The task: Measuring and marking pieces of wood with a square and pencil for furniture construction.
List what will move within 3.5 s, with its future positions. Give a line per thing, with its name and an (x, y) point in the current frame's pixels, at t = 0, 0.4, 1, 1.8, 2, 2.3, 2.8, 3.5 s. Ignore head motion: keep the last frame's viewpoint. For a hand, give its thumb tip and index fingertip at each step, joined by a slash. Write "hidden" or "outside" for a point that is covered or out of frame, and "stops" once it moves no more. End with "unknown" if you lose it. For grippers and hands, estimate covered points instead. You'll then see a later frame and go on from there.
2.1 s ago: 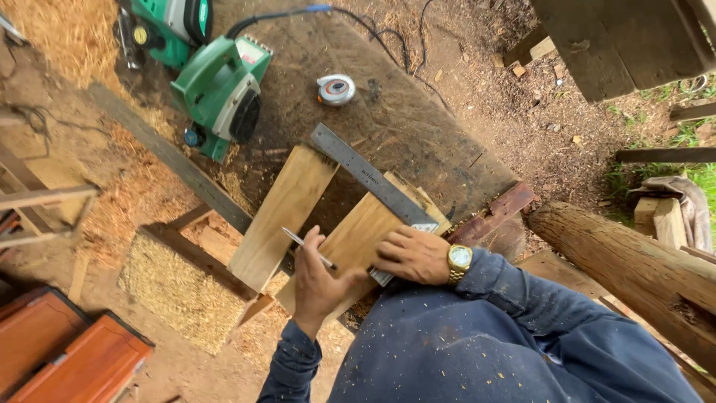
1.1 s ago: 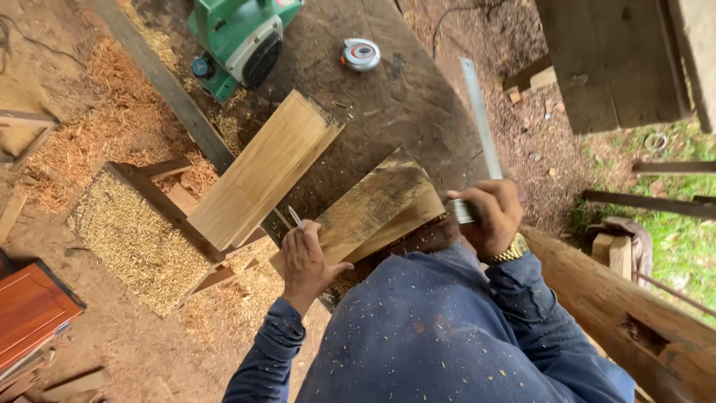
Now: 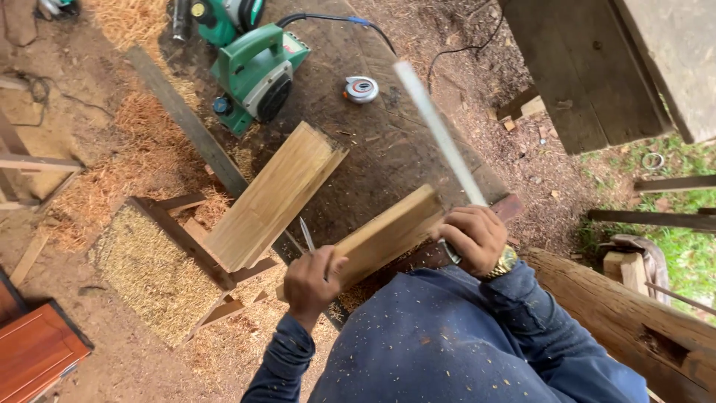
silver pen: (309, 238) (301, 242) (310, 224) (327, 228) (330, 224) (329, 228) (320, 231) (320, 231)
small steel try square: (445, 143) (386, 186) (491, 144) (420, 189) (433, 208) (438, 203) (430, 191) (430, 190)
short pale wooden board: (369, 241) (363, 244) (374, 235) (362, 250) (366, 242) (364, 236) (362, 223) (361, 222)
left hand: (341, 257)/(330, 250) (340, 261)/(325, 249) (341, 245)/(333, 237) (381, 267)/(345, 224) (381, 264)/(348, 220) (382, 261)/(346, 219) (372, 243)/(340, 214) (363, 239)/(339, 217)
right hand: (433, 238)/(436, 225) (392, 266)/(372, 268) (485, 216)/(496, 204) (351, 213)/(362, 205) (345, 202)/(360, 199) (341, 205)/(363, 196) (348, 199)/(361, 195) (349, 198)/(361, 194)

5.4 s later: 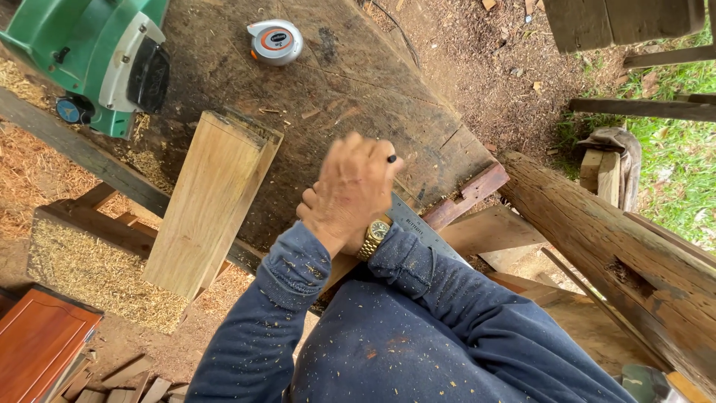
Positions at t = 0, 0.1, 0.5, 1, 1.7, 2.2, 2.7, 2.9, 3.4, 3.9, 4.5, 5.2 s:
silver pen: (390, 160) (366, 159) (276, 250) (148, 259) (276, 256) (282, 259) (286, 264) (282, 259) (260, 261) (268, 244) (284, 267) (285, 267)
small steel try square: (420, 229) (408, 219) (401, 212) (413, 252) (544, 238) (460, 243) (408, 223) (410, 227) (393, 215) (404, 209) (418, 226) (414, 226)
short pale wooden board: (342, 266) (342, 266) (319, 264) (219, 209) (209, 213) stops
short wooden board with dark stain: (398, 185) (398, 185) (398, 185) (398, 185) (335, 238) (339, 265) (336, 274) (332, 276) (308, 237) (327, 241) (342, 262) (343, 262)
left hand: (397, 164)/(384, 168) (367, 150)/(360, 150) (333, 279)/(294, 254) (241, 262)/(189, 253) (307, 301)/(287, 276) (295, 282)/(297, 267) (301, 283)/(300, 269) (312, 282)/(299, 268) (315, 273)/(287, 267) (328, 274)/(288, 258) (346, 292)/(303, 275) (345, 290)/(303, 274)
right hand: (352, 177)/(336, 182) (329, 144)/(336, 150) (293, 233)/(311, 219) (297, 289)/(321, 276) (457, 188)/(474, 206) (357, 261)/(377, 253) (290, 246)/(316, 233) (296, 255)/(319, 240) (280, 239)/(308, 224) (288, 216)/(310, 202) (306, 244)/(326, 228) (306, 239)/(325, 224)

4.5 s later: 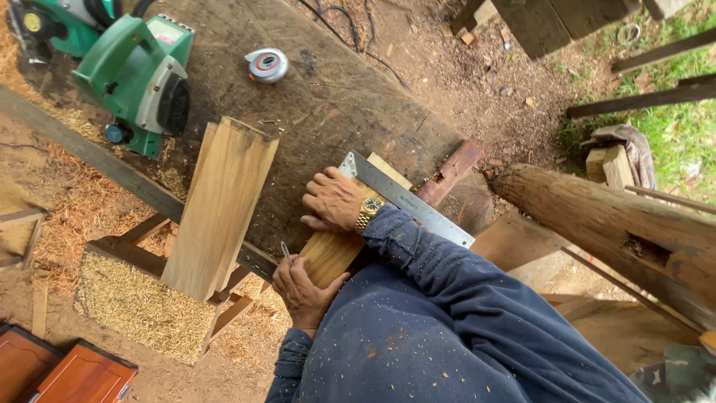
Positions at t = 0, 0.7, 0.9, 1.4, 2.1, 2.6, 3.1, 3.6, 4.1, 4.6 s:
silver pen: (286, 252) (286, 253) (286, 253) (285, 252) (320, 224) (372, 171) (363, 163) (354, 151) (372, 159) (282, 202)
small steel try square: (405, 199) (402, 204) (402, 205) (404, 204) (401, 206) (405, 214) (404, 214) (403, 211) (406, 210) (401, 200)
left hand: (347, 276)/(304, 259) (347, 276)/(305, 259) (347, 275)/(305, 258) (347, 275)/(305, 259) (333, 214)/(340, 197) (396, 172)/(395, 176) (388, 164)/(382, 169) (370, 143)/(361, 144) (393, 160)/(389, 165) (293, 189)/(293, 191)
right hand: (302, 223)/(320, 208) (304, 222)/(321, 209) (306, 221)/(322, 210) (308, 217)/(321, 209) (299, 217)/(309, 213) (341, 185)/(332, 192) (348, 182)/(330, 190) (341, 173)/(327, 185) (309, 216)/(305, 215) (311, 213)/(316, 201)

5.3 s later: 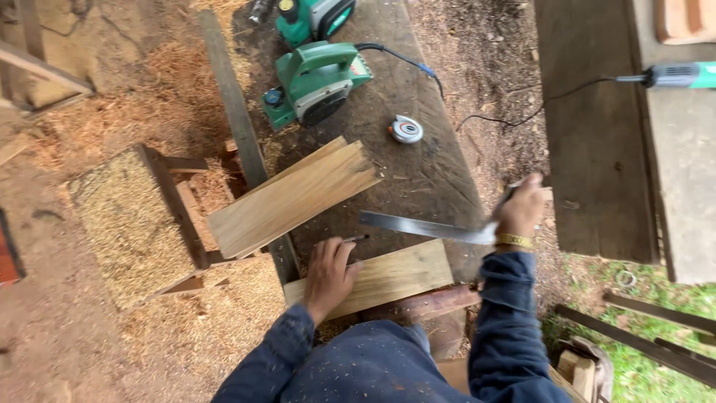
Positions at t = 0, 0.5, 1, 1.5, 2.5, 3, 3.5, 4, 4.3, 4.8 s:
silver pen: (351, 240) (347, 243) (347, 243) (347, 243) (347, 243) (379, 246) (372, 242) (505, 163) (603, 105) (631, 8)
small steel try square: (431, 228) (401, 229) (399, 220) (405, 220) (405, 220) (405, 220) (405, 220) (405, 220) (405, 220) hidden
short wooden board with dark stain: (375, 280) (375, 280) (375, 280) (375, 280) (582, 398) (656, 293) outside outside (689, 78) (648, 6)
left hand: (361, 266)/(351, 246) (367, 321)/(358, 262) (369, 317)/(357, 264) (367, 317)/(353, 262) (350, 279)/(342, 262) (371, 252)/(369, 249) (374, 245)/(371, 252) unknown
right hand: (537, 175)/(516, 193) (475, 178)/(483, 165) (459, 199)/(473, 187) (421, 366)/(422, 352) outside/(540, 361) (671, 313)/(645, 299) outside/(704, 267) outside outside/(697, 81) outside

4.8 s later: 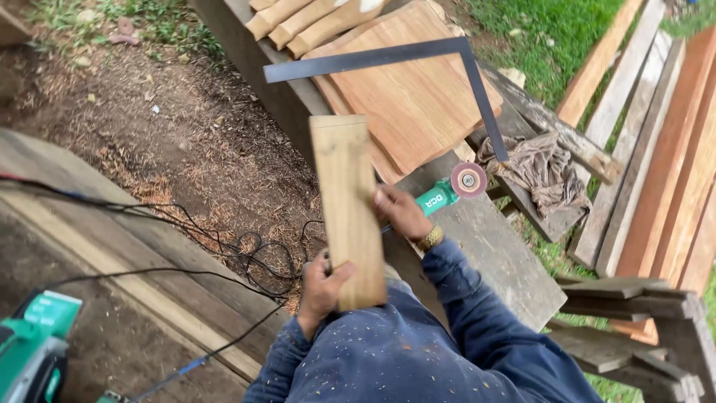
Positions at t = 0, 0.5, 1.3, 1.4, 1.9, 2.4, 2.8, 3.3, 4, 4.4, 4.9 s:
silver pen: (327, 262) (231, 263) hidden hidden hidden hidden (327, 145) (358, 139) (309, 103) (291, 50) (290, 39)
short wooden board with dark stain: (348, 210) (237, 223) (289, 131) (306, 120) (326, 107) (313, 137) (325, 128) (330, 120) (329, 131) (335, 128) (334, 120)
large steel framing square: (431, 49) (434, 50) (581, 161) (580, 203) (550, 220) (541, 178) stops
wide wooden seat panel: (405, 90) (405, 90) (405, 90) (405, 90) (405, 90) (405, 90) (422, 88) (434, 70) (453, 13) stops
left hand: (348, 265)/(347, 252) (263, 250)/(258, 245) (314, 156)/(310, 157) (326, 141)/(321, 143) (340, 130)/(336, 133) (327, 147)/(324, 151) (343, 139)/(335, 150) (374, 133)/(356, 140) (335, 98)/(317, 99) (314, 39)/(299, 36) (313, 29)/(304, 31)
right hand: (383, 188)/(375, 187) (487, 141)/(506, 136) (492, 266)/(496, 268) (468, 289)/(471, 293) (429, 312)/(430, 323) unknown

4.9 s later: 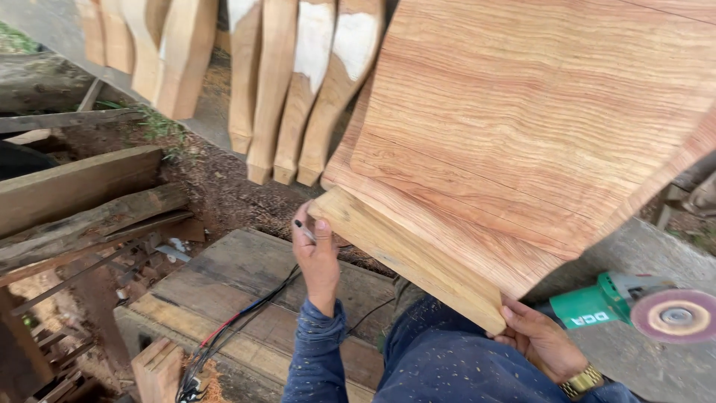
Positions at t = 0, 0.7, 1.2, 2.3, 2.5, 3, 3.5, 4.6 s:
silver pen: (305, 232) (308, 226) (305, 227) (306, 228) (306, 229) (323, 259) (372, 301) (370, 402)
short wooden board with dark stain: (407, 260) (391, 247) (387, 245) (405, 255) (405, 256) (390, 247) (396, 251) (402, 245)
left hand: (321, 219)/(314, 202) (328, 213)/(320, 199) (321, 211)/(314, 196) (318, 215)/(313, 199) (320, 217)/(312, 200) (334, 244)/(334, 235) (382, 293)/(397, 290) (372, 395)/(381, 384)
right hand: (508, 308)/(494, 296) (504, 308)/(487, 297) (498, 306)/(482, 297) (505, 302)/(486, 298) (504, 302)/(487, 295) (514, 311)/(493, 311) (534, 348)/(514, 331) (431, 326)/(420, 293)

